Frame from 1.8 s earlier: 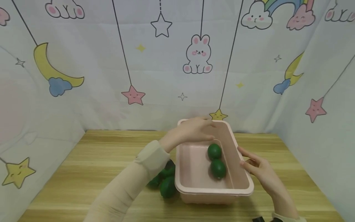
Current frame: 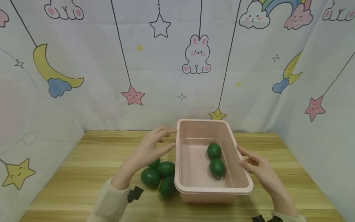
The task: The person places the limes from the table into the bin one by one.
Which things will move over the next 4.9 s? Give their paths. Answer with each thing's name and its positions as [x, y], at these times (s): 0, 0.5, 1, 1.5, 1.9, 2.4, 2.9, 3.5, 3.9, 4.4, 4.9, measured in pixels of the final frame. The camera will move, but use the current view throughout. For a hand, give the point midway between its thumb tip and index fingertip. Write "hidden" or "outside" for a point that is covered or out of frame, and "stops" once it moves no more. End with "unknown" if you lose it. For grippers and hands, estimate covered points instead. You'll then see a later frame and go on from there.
left hand: [174, 138] [161, 147] [155, 158] [152, 167] [148, 169] [147, 172] [149, 173] [150, 174] [150, 174] stops

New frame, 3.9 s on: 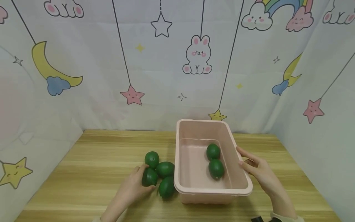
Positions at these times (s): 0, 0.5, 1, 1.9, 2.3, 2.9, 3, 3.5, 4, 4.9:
green lime: [149, 178] [149, 178] [145, 177] [145, 171] [147, 167] [154, 159] [156, 158] [160, 150] [166, 144] [176, 139]
left hand: [149, 175] [149, 176] [147, 174] [146, 169] [148, 164] [155, 156] [157, 155] [161, 147] [167, 142] [176, 137]

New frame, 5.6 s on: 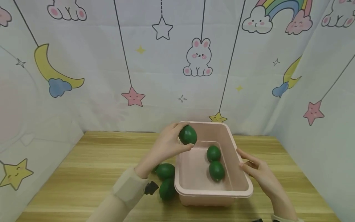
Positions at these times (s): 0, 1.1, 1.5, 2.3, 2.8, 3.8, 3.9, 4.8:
green lime: [187, 136] [201, 135] [208, 138] [214, 138] [217, 140] [214, 149] [213, 150] [203, 168]
left hand: [188, 133] [203, 132] [208, 132] [212, 133] [213, 135] [209, 146] [208, 146] [208, 143]

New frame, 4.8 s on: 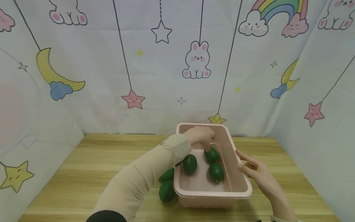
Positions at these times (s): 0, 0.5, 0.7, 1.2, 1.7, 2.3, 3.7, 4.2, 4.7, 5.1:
left hand: [207, 144] [209, 144] [209, 144] [208, 141] [204, 140] [197, 138] [167, 140] [160, 141] [155, 145] [153, 147]

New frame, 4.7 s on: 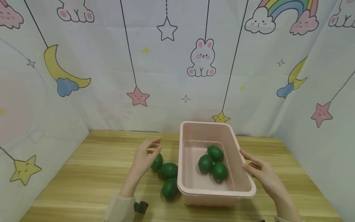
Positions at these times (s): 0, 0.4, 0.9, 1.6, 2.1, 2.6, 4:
green lime: [156, 162] [156, 162] [156, 162] [155, 161] [155, 161] [155, 161] [153, 155]
left hand: [159, 143] [157, 145] [155, 149] [155, 153] [155, 154] [155, 154] [152, 148]

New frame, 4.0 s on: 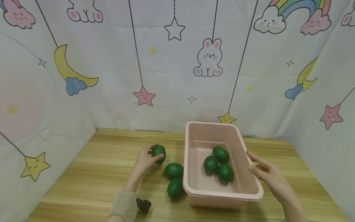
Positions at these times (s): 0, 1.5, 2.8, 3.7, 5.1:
green lime: [159, 154] [168, 141] [185, 133] [198, 129] [211, 131]
left hand: [158, 148] [167, 135] [185, 127] [199, 123] [213, 127]

